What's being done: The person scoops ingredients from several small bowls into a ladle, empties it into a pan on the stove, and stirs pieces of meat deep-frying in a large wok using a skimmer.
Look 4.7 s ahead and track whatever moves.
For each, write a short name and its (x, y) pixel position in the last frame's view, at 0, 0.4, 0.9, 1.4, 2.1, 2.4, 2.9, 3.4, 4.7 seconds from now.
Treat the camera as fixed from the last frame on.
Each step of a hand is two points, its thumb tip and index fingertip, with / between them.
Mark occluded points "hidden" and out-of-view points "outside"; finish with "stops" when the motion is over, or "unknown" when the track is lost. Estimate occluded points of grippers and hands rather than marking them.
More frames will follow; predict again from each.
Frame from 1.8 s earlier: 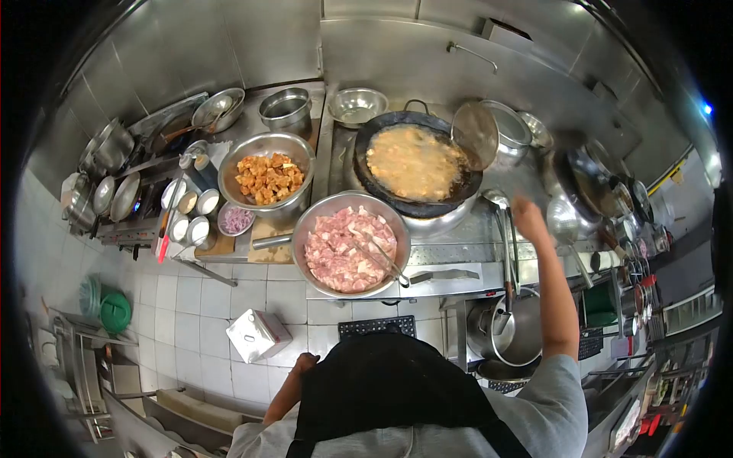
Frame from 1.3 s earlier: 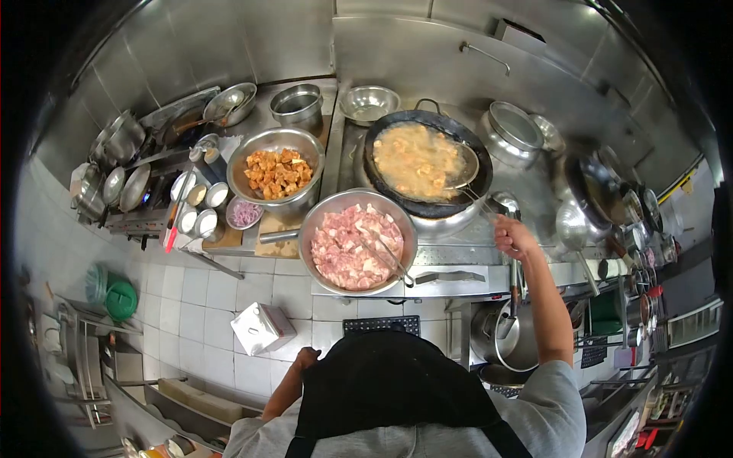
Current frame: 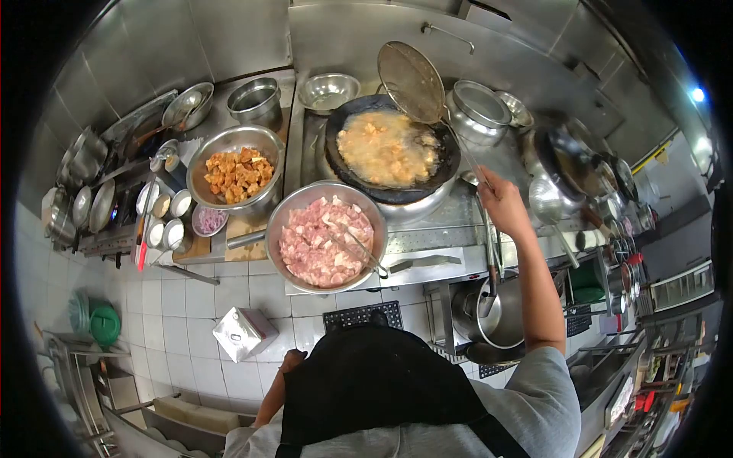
wire mesh skimmer: (413, 85) (379, 121) (377, 117) (382, 121) (415, 114) (382, 123) (366, 133) (373, 134) (442, 110)
right hand: (483, 188)/(483, 171) (457, 197)/(453, 182) (451, 179)/(446, 171) (466, 174)/(458, 163) (493, 164)/(486, 156) (465, 172)/(456, 161) (460, 168)/(453, 161) (471, 179)/(467, 174) (508, 167)/(505, 160)

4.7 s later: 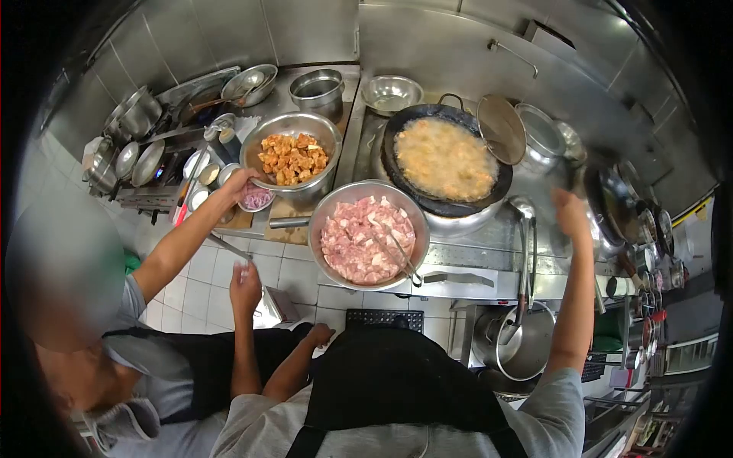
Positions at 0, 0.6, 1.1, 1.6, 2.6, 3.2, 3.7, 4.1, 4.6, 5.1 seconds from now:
wire mesh skimmer: (502, 132) (501, 131) (493, 142) (501, 119) (493, 156) (488, 136) (511, 116) (505, 165) (486, 168) (497, 155)
left hand: (331, 338)/(329, 338) (336, 341)/(334, 339) (335, 342)/(334, 340) (332, 344)/(332, 341) (337, 347)/(336, 344) (345, 346)/(345, 342) (352, 341)/(353, 334) (356, 338)/(355, 336) (355, 335)/(353, 332) (350, 338)/(349, 335)
right hand: (556, 199)/(555, 191) (555, 197)/(554, 193) (535, 210)/(533, 206) (548, 200)/(548, 191) (524, 220)/(519, 215) (536, 214)/(535, 206) (557, 197)/(556, 186) (543, 225)/(542, 232) (515, 231)/(511, 223) (542, 230)/(539, 219)

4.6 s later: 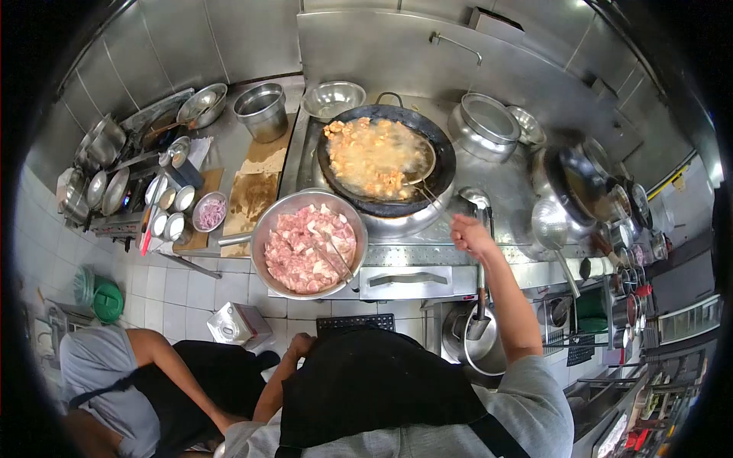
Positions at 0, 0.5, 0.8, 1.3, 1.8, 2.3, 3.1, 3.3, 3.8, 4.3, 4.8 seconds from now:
wire mesh skimmer: (417, 161) (425, 147) (418, 142) (388, 107) (382, 121) (377, 132) (379, 147) (379, 139) (385, 157) (373, 159) (426, 112)
left hand: (315, 344)/(314, 341) (311, 347)/(310, 344) (311, 335)/(309, 337) (304, 354)/(304, 350) (301, 351)/(298, 351) (292, 345)/(287, 344) (288, 345)/(284, 341) (289, 350)/(285, 346) (291, 346)/(287, 342) (291, 352)/(289, 347) (292, 353)/(290, 349)
right hand: (455, 223)/(452, 216) (482, 219)/(482, 207) (482, 213)/(480, 199) (482, 181)/(471, 162) (488, 163)/(473, 150) (472, 166)/(467, 164) (471, 199)/(465, 199) (472, 197)/(464, 188) (465, 218)/(459, 209) (472, 224)/(463, 212) (505, 188)/(500, 177)

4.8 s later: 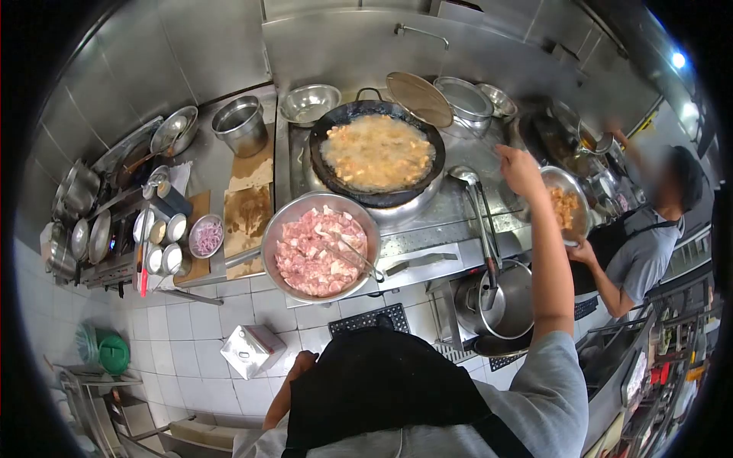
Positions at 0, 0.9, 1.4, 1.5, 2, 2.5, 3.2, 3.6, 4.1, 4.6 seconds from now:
wire mesh skimmer: (421, 101) (415, 152) (409, 148) (406, 146) (405, 129) (398, 97) (412, 150) (414, 150) (400, 122) (383, 144)
right hand: (504, 160)/(498, 151) (455, 207)/(455, 213) (431, 207)/(434, 213) (430, 202)/(434, 207) (455, 201)/(458, 203) (469, 178)/(475, 183) (445, 205)/(441, 210) (442, 209)/(439, 214) (462, 201)/(467, 201) (482, 209)/(487, 208)

